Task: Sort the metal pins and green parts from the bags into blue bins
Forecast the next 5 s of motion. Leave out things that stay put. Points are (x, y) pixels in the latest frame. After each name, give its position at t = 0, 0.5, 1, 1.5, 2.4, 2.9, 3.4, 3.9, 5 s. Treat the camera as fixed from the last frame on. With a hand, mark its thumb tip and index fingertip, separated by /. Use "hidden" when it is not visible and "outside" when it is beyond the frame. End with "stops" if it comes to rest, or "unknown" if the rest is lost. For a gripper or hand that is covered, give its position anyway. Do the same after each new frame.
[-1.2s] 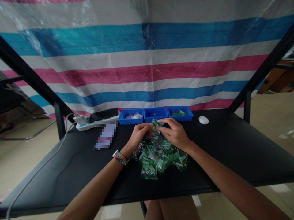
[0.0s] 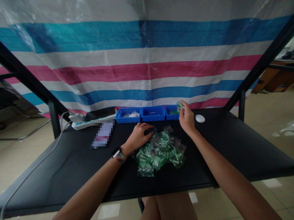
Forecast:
clear bag of green parts: (180, 107) (178, 109) (176, 110) (175, 112) stops
small clear bag of metal pins: hidden (150, 128) (151, 125) (153, 122) (153, 128) (153, 127) (152, 128) (153, 125) (151, 125)
left hand: (152, 133)/(155, 128) (150, 129)/(153, 126) (149, 123)/(149, 121) (151, 123)/(152, 122) (156, 130)/(153, 131) (157, 130)/(154, 132) (148, 121)/(150, 134) (151, 124)/(150, 126) (147, 123)/(149, 122)
right hand: (180, 109)/(178, 102) (174, 114)/(174, 114) (170, 115)/(167, 115) (155, 124)/(158, 118) (154, 128)/(154, 125) (154, 127)/(154, 126) (157, 125)/(153, 124) (159, 122)/(156, 117) (157, 126)/(154, 121)

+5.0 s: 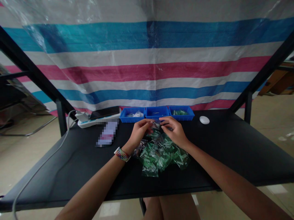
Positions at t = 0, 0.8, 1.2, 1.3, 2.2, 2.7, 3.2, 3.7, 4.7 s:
small clear bag of metal pins: (156, 125) (129, 112) (130, 118) (133, 119) hidden hidden hidden hidden hidden
clear bag of green parts: hidden (153, 134) (154, 135) (154, 135) (159, 121) (157, 123) (158, 126) (156, 123) hidden
left hand: (152, 123)/(154, 122) (129, 114)/(128, 114) (126, 115)/(128, 115) (133, 116)/(134, 117) (155, 125)/(153, 118) (154, 125)/(154, 121) (150, 119)/(153, 131) (154, 123)/(154, 127) (154, 124)/(155, 126)
right hand: (161, 126)/(159, 122) (159, 134)/(156, 135) (159, 134)/(157, 135) (160, 134)/(158, 135) (162, 125)/(164, 123) (161, 125)/(161, 121) (162, 125)/(161, 124) (164, 123)/(162, 113) (174, 116)/(174, 111)

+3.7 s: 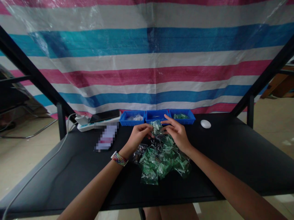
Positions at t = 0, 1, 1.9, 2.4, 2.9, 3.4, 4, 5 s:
clear bag of green parts: (157, 128) hidden (180, 117) stops
small clear bag of metal pins: hidden (157, 135) (158, 131) (158, 131) (158, 132) (158, 131) (157, 129) (138, 120)
left hand: (154, 127)/(154, 131) (154, 128)/(155, 130) (155, 128)/(156, 128) (154, 126)/(154, 130) (158, 130)/(159, 135) (159, 130)/(159, 132) (155, 127)/(155, 130) (144, 123)/(146, 121)
right hand: (165, 127)/(163, 117) (175, 120)/(174, 115) (166, 128)/(163, 124) (162, 130)/(163, 130) (163, 130)/(161, 131) (161, 130)/(162, 128) (162, 134)/(156, 132) (160, 136)/(159, 137)

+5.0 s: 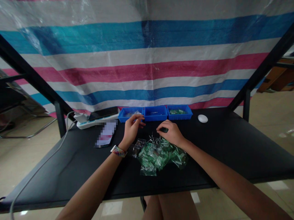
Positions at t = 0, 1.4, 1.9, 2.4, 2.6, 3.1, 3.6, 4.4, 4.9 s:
thin metal pin: hidden (156, 125) (155, 125) (157, 125) (158, 125) (162, 112) hidden hidden hidden
left hand: (142, 118)/(144, 117) (153, 126)/(151, 128) (151, 123)/(152, 130) (155, 126)/(152, 128) (156, 127)/(153, 128) (156, 133)/(150, 136) (152, 134)/(151, 134) (153, 124)/(153, 124) (155, 125)/(154, 125)
right hand: (158, 131)/(157, 132) (160, 123)/(161, 128) (158, 126)/(160, 126) (160, 123)/(162, 124) (161, 123)/(163, 124) (165, 113)/(166, 114) (164, 118)/(164, 119) (159, 124)/(158, 127) (159, 122)/(159, 127)

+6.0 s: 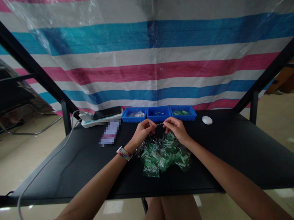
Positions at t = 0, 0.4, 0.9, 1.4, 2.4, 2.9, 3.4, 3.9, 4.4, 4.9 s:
thin metal pin: (160, 124) (161, 122) (164, 113) hidden hidden hidden hidden hidden hidden hidden
thin metal pin: hidden hidden hidden (156, 131) (158, 127) (159, 125) (160, 125) (168, 113) hidden hidden
left hand: (157, 125)/(155, 127) (153, 123)/(151, 125) (153, 137)/(150, 138) (155, 133)/(154, 132) (156, 125)/(155, 128) (157, 124)/(154, 129) (158, 126)/(155, 126) (154, 131)/(151, 134) (152, 137)/(153, 137) (156, 131)/(158, 128)
right hand: (164, 123)/(165, 124) (164, 122)/(167, 123) (170, 117)/(166, 117) (161, 128)/(160, 130) (161, 127)/(161, 127) (162, 126)/(161, 124) (163, 124)/(165, 125) (170, 114)/(170, 115) (171, 120)/(166, 121) (168, 125)/(163, 127)

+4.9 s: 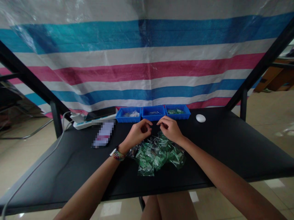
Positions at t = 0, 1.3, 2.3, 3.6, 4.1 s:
left hand: (150, 130)/(153, 127) (151, 128)/(150, 127) (151, 126)/(148, 127) (150, 134)/(152, 134) (151, 128)/(152, 129)
right hand: (162, 125)/(157, 127) (156, 126)/(157, 128) (158, 122)/(158, 123) (161, 118)/(161, 121) (156, 123)/(159, 129)

